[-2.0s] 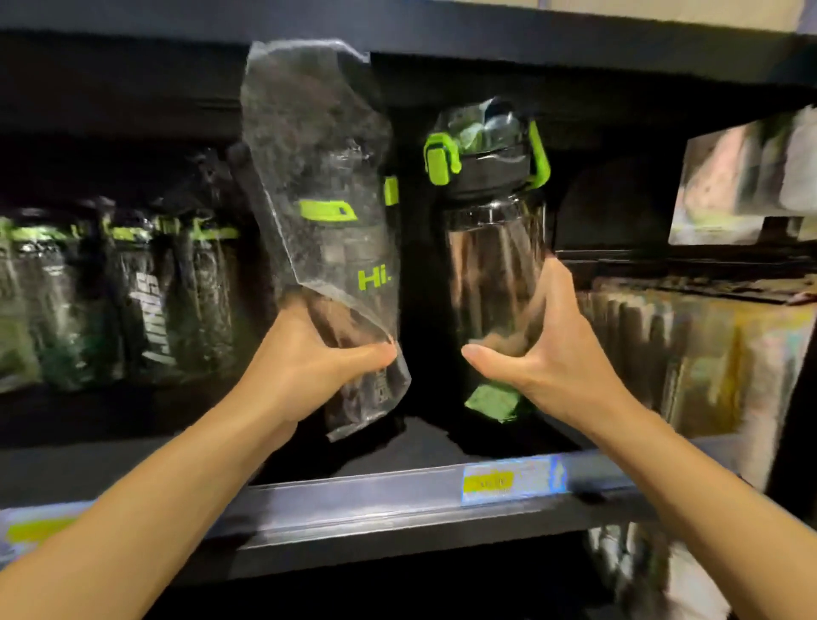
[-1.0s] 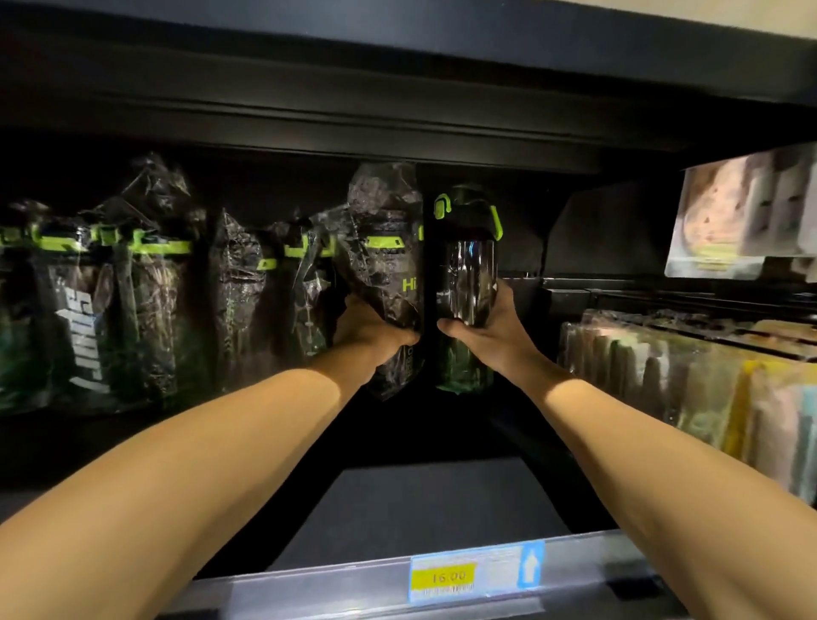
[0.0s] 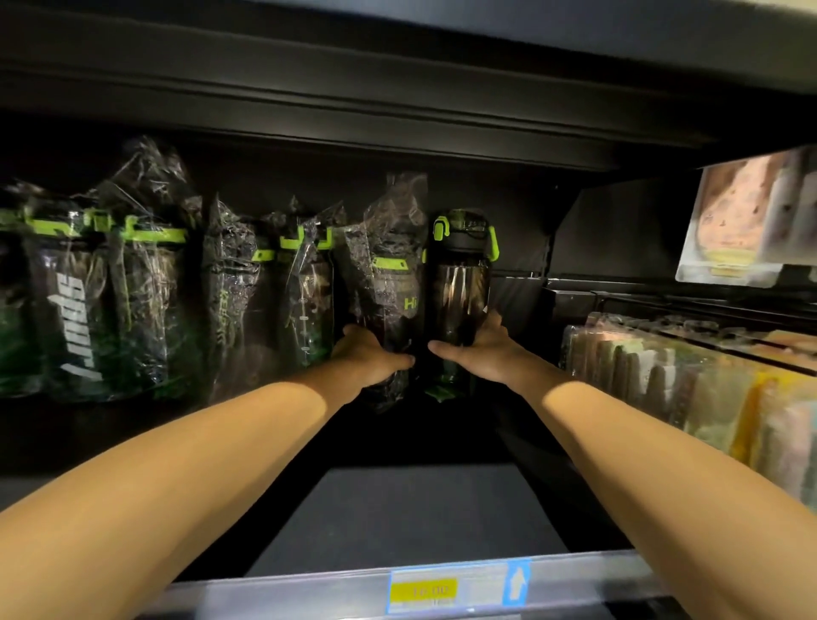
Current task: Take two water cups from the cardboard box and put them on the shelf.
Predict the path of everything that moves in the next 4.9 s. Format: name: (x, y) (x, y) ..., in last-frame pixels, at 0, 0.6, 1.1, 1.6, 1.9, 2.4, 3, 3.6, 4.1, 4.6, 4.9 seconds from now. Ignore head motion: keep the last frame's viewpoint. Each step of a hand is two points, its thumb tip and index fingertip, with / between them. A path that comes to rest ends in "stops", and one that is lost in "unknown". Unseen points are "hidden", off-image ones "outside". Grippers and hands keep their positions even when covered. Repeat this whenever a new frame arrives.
left hand: (415, 353)/(350, 327) (315, 415)/(278, 377) unknown
right hand: (426, 342)/(473, 309) (427, 409)/(473, 395) outside unknown

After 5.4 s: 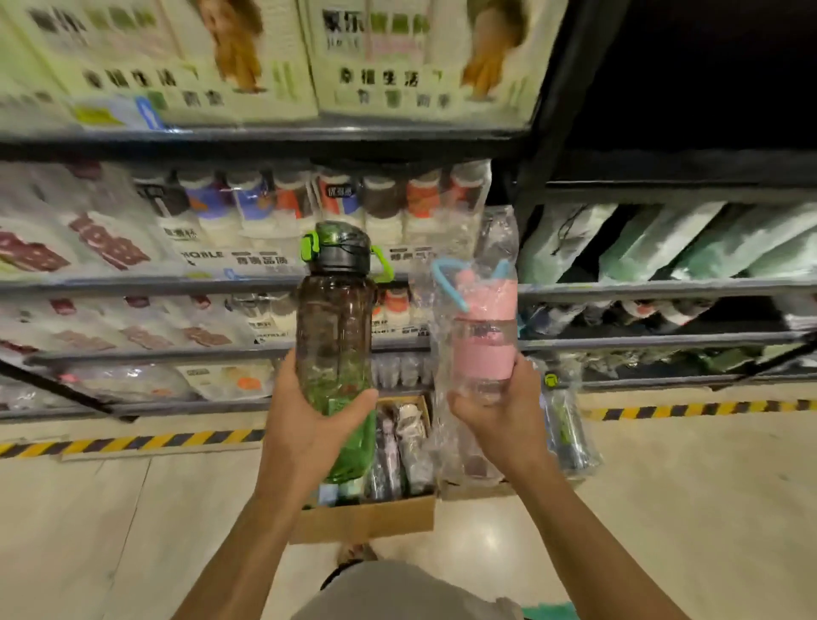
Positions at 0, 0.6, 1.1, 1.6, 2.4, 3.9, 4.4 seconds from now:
dark green bottle with black lid: (337, 352) (708, 208) outside outside outside outside outside
pink bottle with blue handle: (483, 364) outside outside outside outside outside outside
left hand: (376, 389)/(315, 340) outside outside outside outside outside outside
right hand: (452, 396)/(468, 368) outside outside outside outside outside outside

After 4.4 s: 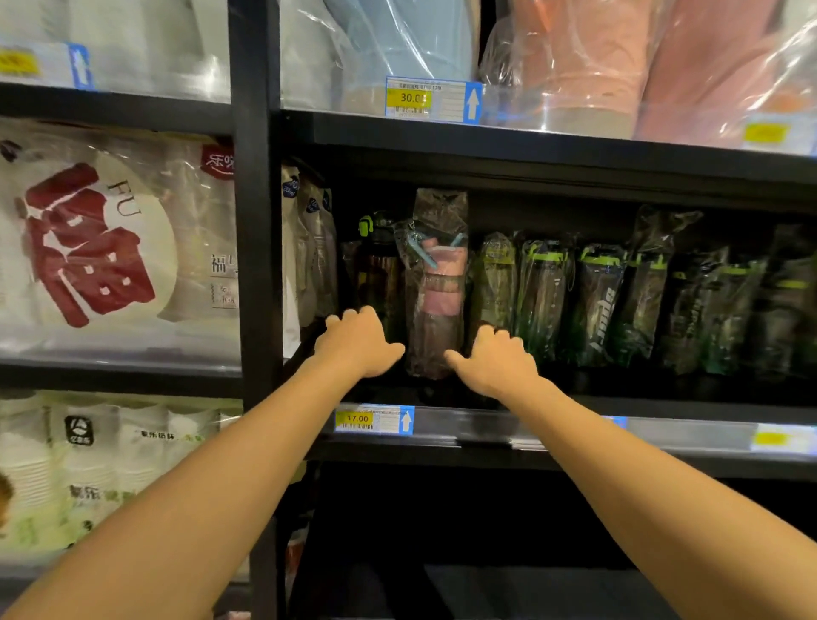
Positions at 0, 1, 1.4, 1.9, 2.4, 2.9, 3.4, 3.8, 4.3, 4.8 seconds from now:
left hand: (402, 346)/(365, 320) outside unknown
right hand: (445, 352)/(481, 352) outside unknown

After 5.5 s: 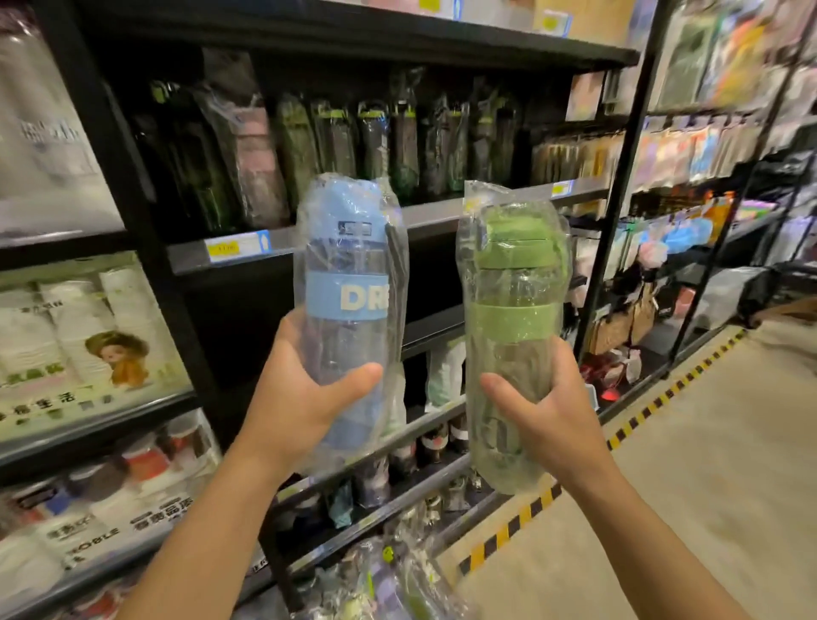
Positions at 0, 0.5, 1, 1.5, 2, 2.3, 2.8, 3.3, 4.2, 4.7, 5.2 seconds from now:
light blue bottle in plastic bag: (347, 313) (356, 192) (312, 105) (314, 138) (300, 155) (294, 166) (298, 165) stops
light green banded bottle in plastic bag: (513, 339) (489, 216) (425, 123) (380, 139) (347, 150) (346, 155) stops
left hand: (376, 369)/(332, 302) (389, 221)/(346, 186) (360, 138)/(308, 107) (349, 159)/(312, 135) (336, 166)/(289, 152) (329, 181)/(282, 166) (333, 176)/(277, 165) (333, 188)/(297, 178) (399, 457)/(355, 445) outside outside
right hand: (485, 378)/(513, 333) (469, 241)/(487, 217) (411, 152)/(423, 126) (373, 158)/(375, 158) (342, 163)/(354, 147) (340, 163)/(353, 152) (345, 164)/(368, 151) (379, 184)/(393, 174) (458, 409)/(456, 383) outside/(341, 577) outside

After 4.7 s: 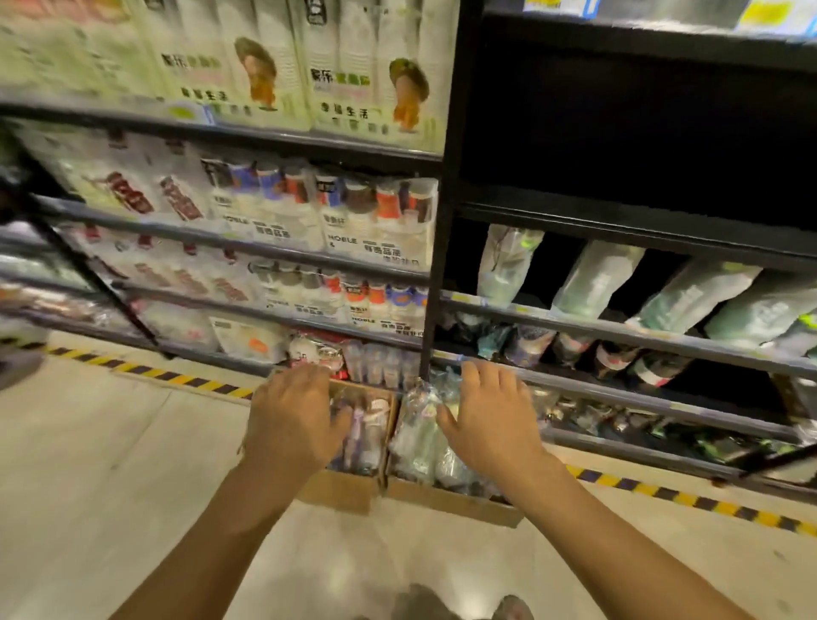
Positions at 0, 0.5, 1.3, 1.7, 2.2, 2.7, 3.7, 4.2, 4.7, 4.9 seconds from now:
charcoal bottle in plastic bag: hidden (335, 433) (335, 433) (337, 432) (330, 427) (293, 358) (526, 223) (762, 140) outside outside
clear bottle with cream lid and handle: (373, 435) (373, 435) (373, 435) (372, 430) (367, 433) (355, 372) (691, 334) outside outside outside
left hand: (349, 402)/(324, 373) (269, 375)/(251, 358) (334, 427)/(315, 419) (347, 441)/(325, 427) (339, 432)/(329, 425) (297, 372)/(301, 353) (546, 277)/(521, 206) (802, 182)/(764, 120) outside outside
right hand: (437, 399)/(467, 363) (355, 390)/(382, 365) (346, 431)/(371, 422) (351, 439)/(384, 429) (349, 438)/(374, 428) (325, 375)/(365, 368) (619, 345)/(719, 325) outside outside outside

